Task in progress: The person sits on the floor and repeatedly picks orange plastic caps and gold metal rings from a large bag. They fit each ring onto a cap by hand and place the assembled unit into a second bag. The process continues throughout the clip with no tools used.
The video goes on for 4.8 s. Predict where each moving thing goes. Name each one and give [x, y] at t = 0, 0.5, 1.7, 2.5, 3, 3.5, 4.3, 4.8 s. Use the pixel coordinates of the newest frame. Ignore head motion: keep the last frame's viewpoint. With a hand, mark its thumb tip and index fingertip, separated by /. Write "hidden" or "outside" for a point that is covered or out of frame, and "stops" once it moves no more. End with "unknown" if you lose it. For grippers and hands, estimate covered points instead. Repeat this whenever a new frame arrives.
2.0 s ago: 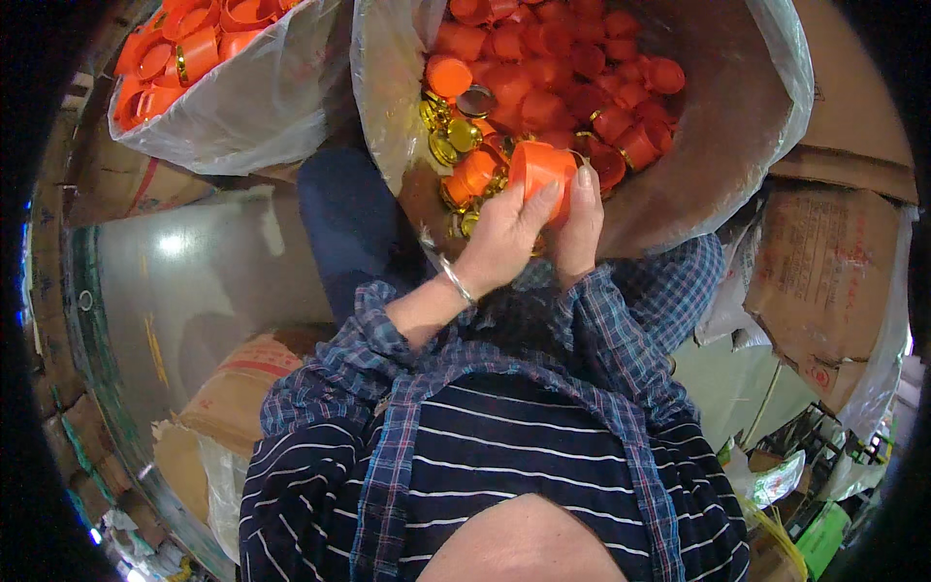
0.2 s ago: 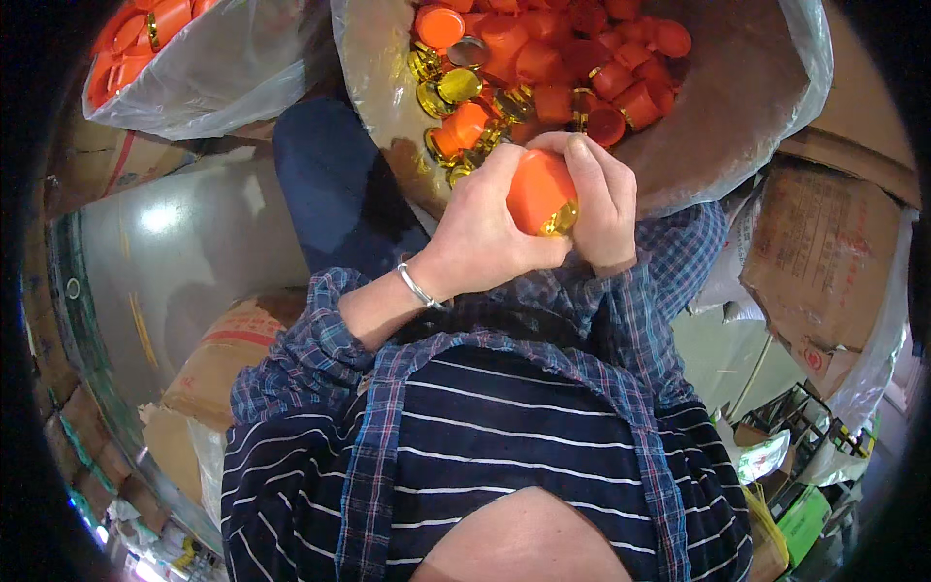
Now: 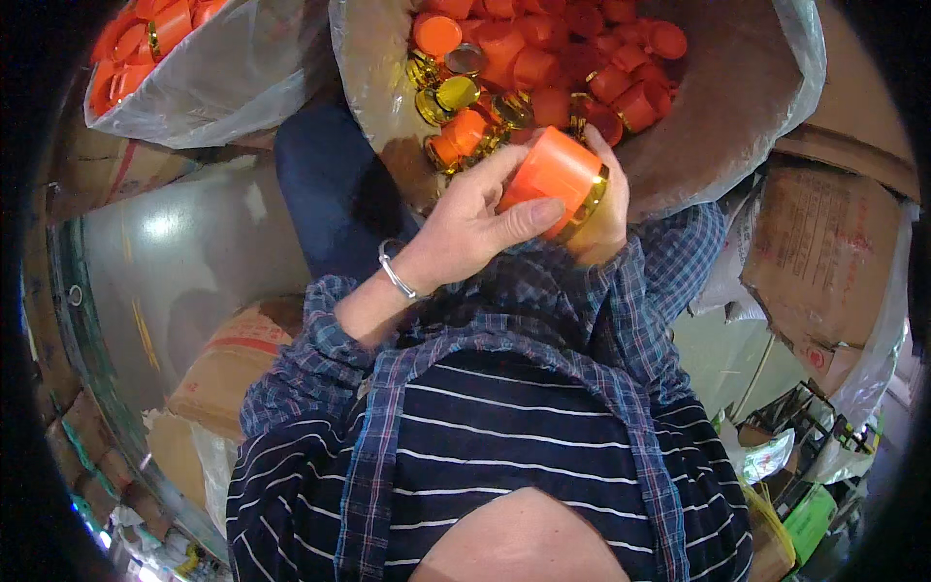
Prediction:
orange plastic cup with gold base: [557, 182] [511, 194] hidden hidden hidden hidden hidden hidden
orange plastic cup: [438, 35] [438, 35] [439, 44] [515, 118] [527, 146] [509, 148] [458, 70] [190, 15]
gold metal ring: hidden hidden hidden [565, 111] [572, 151] [539, 150] [495, 70] hidden
left hand: [559, 207]/[556, 161] [491, 157]/[512, 165] [453, 29]/[423, 21] [491, 74]/[516, 72] [506, 104]/[535, 111] [495, 98]/[519, 107] [436, 52]/[457, 77] [215, 7]/outside
right hand: [594, 129]/[545, 134] [507, 194]/[530, 162] [502, 164]/[492, 146] [546, 131]/[581, 123] [539, 181]/[584, 99] [527, 145]/[554, 102] [520, 128]/[534, 87] [473, 202]/[477, 188]

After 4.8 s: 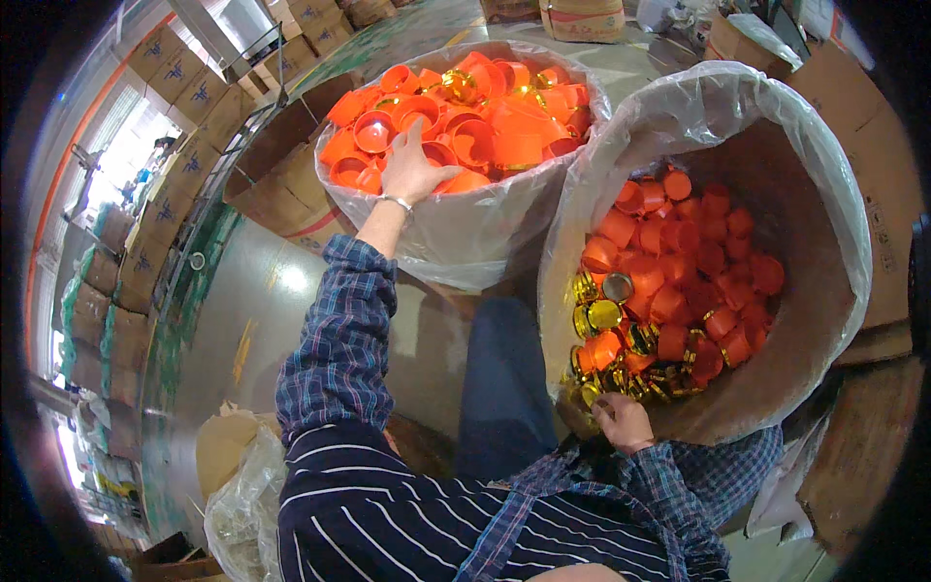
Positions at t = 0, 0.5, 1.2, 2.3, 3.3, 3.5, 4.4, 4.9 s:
orange plastic cup: hidden hidden hidden hidden [627, 387] [604, 376] [616, 408] [635, 392]
gold metal ring: hidden hidden hidden hidden [694, 357] [695, 358] [646, 413] [648, 415]
left hand: [457, 169]/[415, 123] [456, 94]/[430, 74] [670, 257]/[663, 231] [625, 312]/[611, 322] [600, 384]/[602, 378] [605, 379]/[611, 355] [634, 423]/[650, 392] [636, 387]/[646, 384]
right hand: [594, 407]/[600, 397] [590, 402]/[595, 395] [693, 285]/[696, 285] [655, 336]/[657, 339] [677, 374]/[690, 367] [675, 372]/[687, 369] [626, 429]/[654, 370] [660, 382]/[658, 371]

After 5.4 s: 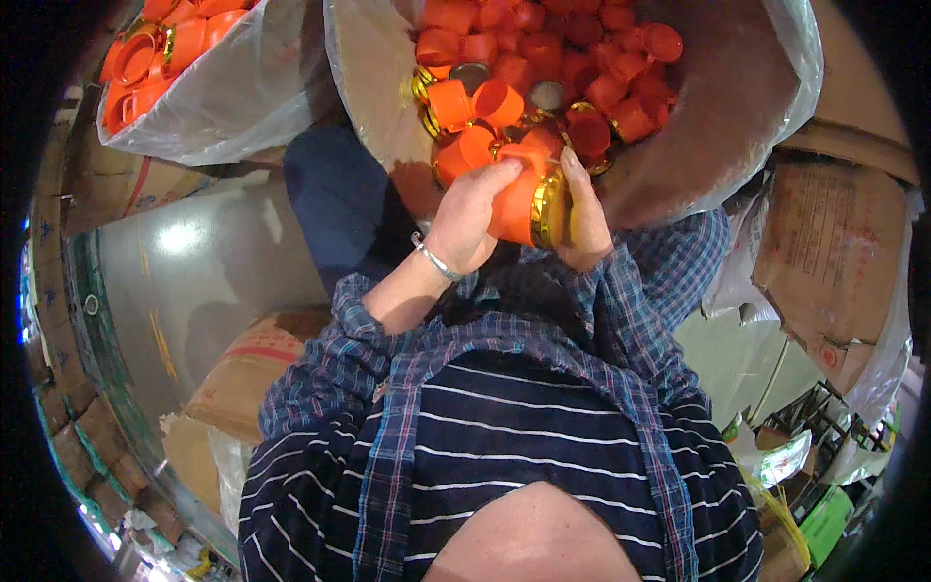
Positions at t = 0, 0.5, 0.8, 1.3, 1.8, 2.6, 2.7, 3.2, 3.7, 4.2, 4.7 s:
orange plastic cup: [518, 196] [549, 207] [552, 191] [521, 189] [304, 52] hidden hidden hidden hidden hidden hidden
gold metal ring: [548, 208] [564, 239] [584, 208] [478, 124] [352, 52] hidden hidden hidden hidden hidden hidden
orange plastic cup: [498, 103] [498, 103] [498, 103] [498, 103] [498, 103] [512, 106] [525, 108] [529, 165] [521, 176] [533, 178] [556, 183]
gold metal ring: hidden hidden hidden hidden hidden [587, 115] [573, 107] [563, 167] [551, 183] [570, 199] [591, 203]
left hand: [507, 158]/[528, 155] [573, 259]/[541, 191] [565, 220]/[555, 184] [526, 199]/[532, 201] [273, 91]/[282, 52] [503, 88]/[504, 98] [495, 81]/[509, 87] [495, 124]/[521, 124] [506, 134]/[529, 142] [575, 227]/[539, 163] [591, 235]/[551, 161]
right hand: [562, 158]/[528, 152] [580, 185]/[560, 169] [604, 157]/[551, 150] [546, 175]/[552, 154] [499, 172]/[522, 124] [575, 121]/[584, 116] [563, 112]/[575, 102] [548, 180]/[570, 119] [528, 181]/[556, 135] [575, 148]/[550, 144] [594, 138]/[545, 140]

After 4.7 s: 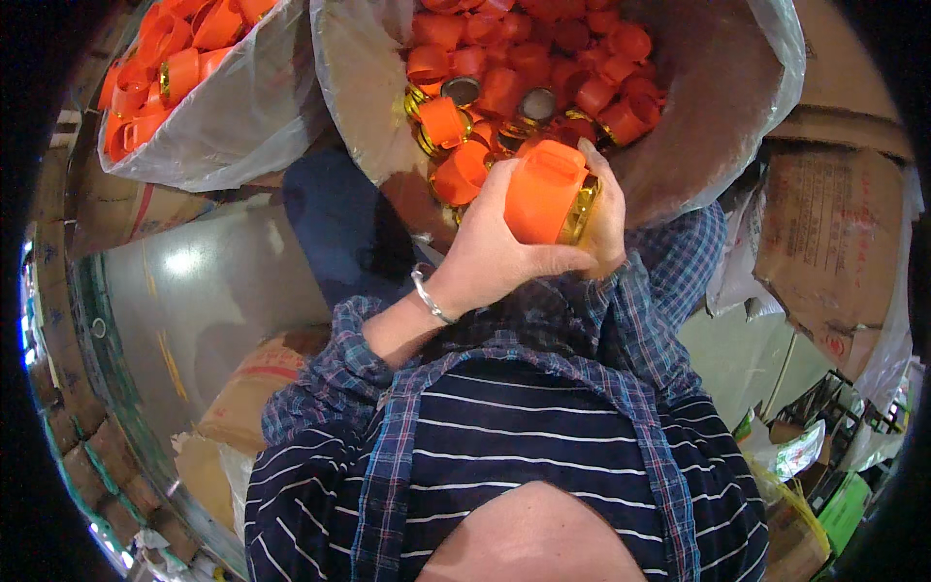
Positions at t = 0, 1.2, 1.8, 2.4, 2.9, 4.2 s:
orange plastic cup: [545, 194] [520, 201] [525, 175] [516, 181] [523, 169] [401, 197]
gold metal ring: [582, 211] [554, 190] [551, 184] [549, 179] hidden [437, 206]
left hand: [582, 243]/[539, 172] [519, 177]/[519, 166] [530, 179]/[529, 179] [511, 161]/[525, 162] [523, 161]/[527, 153] [353, 156]/[383, 147]
right hand: [582, 146]/[534, 152] [547, 187]/[554, 158] [564, 150]/[543, 146] [534, 171]/[552, 140] [553, 149]/[543, 141] [433, 235]/[454, 160]

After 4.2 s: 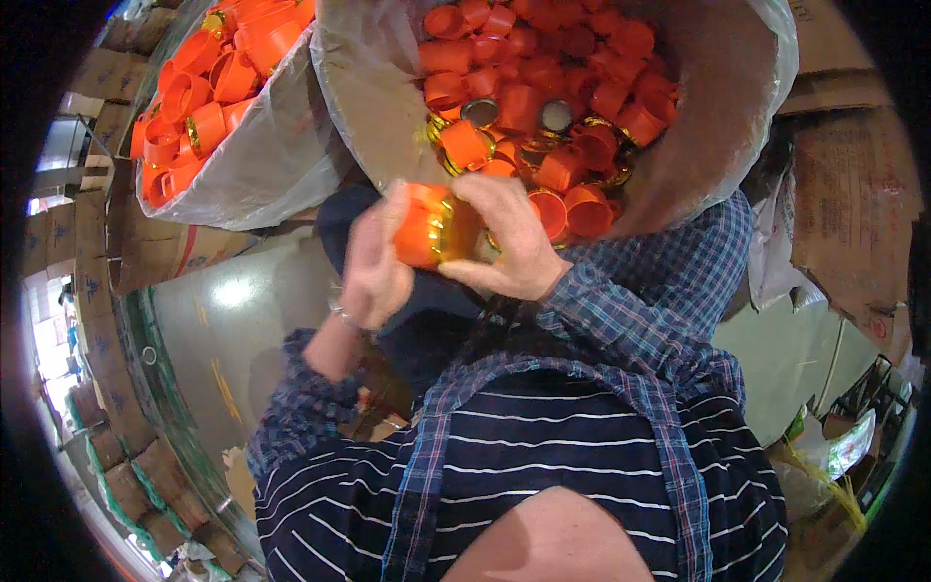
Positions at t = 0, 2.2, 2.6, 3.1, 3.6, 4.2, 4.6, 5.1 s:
orange plastic cup: hidden [489, 206] [512, 181] [529, 183] [531, 187] [523, 200] hidden hidden
left hand: [374, 192]/[402, 180] [488, 201]/[500, 181] [511, 198]/[515, 183] [523, 195]/[530, 192] [530, 194]/[534, 198] [501, 189]/[518, 192] [131, 113]/[113, 127] [454, 137]/[441, 151]
right hand: [457, 257]/[466, 186] [517, 210]/[531, 140] [550, 165]/[533, 153] [559, 162]/[544, 155] [553, 168]/[543, 165] [527, 182]/[539, 173] [481, 223]/[490, 196] [494, 209]/[499, 201]

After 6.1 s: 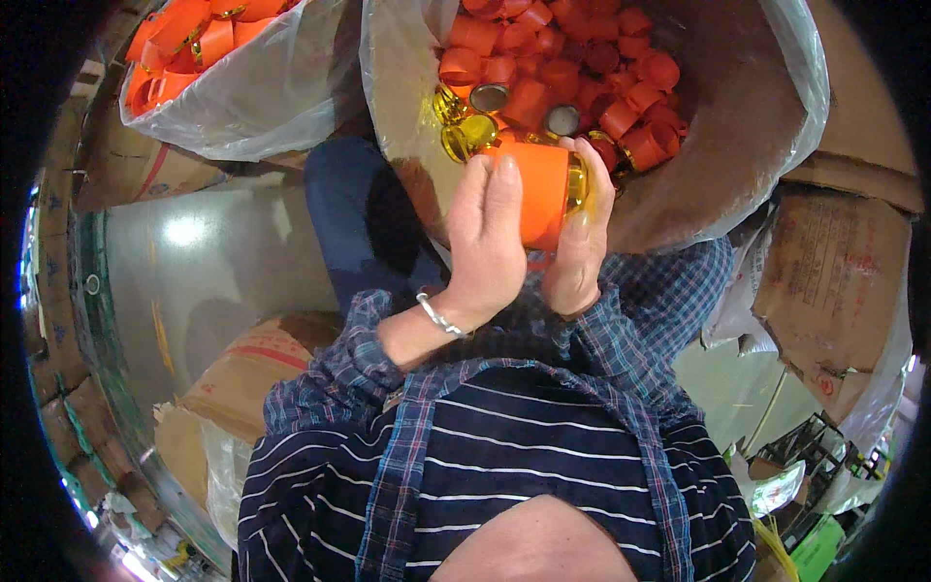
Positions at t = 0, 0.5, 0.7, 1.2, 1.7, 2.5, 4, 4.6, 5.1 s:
orange plastic cup: [532, 195] [545, 180] [531, 193] [538, 196] [550, 194] [534, 194] [282, 67] hidden hidden
gold metal ring: [576, 183] [570, 180] [568, 178] [571, 196] [573, 212] [564, 205] [324, 75] hidden hidden
orange plastic cup: hidden hidden hidden hidden hidden hidden [536, 207] [529, 207] [527, 177]
gold metal ring: hidden hidden hidden hidden hidden hidden hidden [538, 128] [600, 203]
left hand: [507, 173]/[529, 176] [533, 166]/[543, 160] [538, 175]/[536, 171] [528, 160]/[545, 168] [574, 241]/[535, 173] [543, 177]/[552, 170] [239, 71]/[269, 64] [510, 212]/[496, 194] [526, 203]/[526, 200]
right hand: [580, 196]/[578, 141] [579, 163]/[552, 154] [562, 183]/[561, 159] [565, 178]/[560, 164] [599, 158]/[562, 163] [604, 174]/[569, 175] [472, 175]/[482, 147] [546, 133]/[547, 127] [618, 195]/[616, 183]

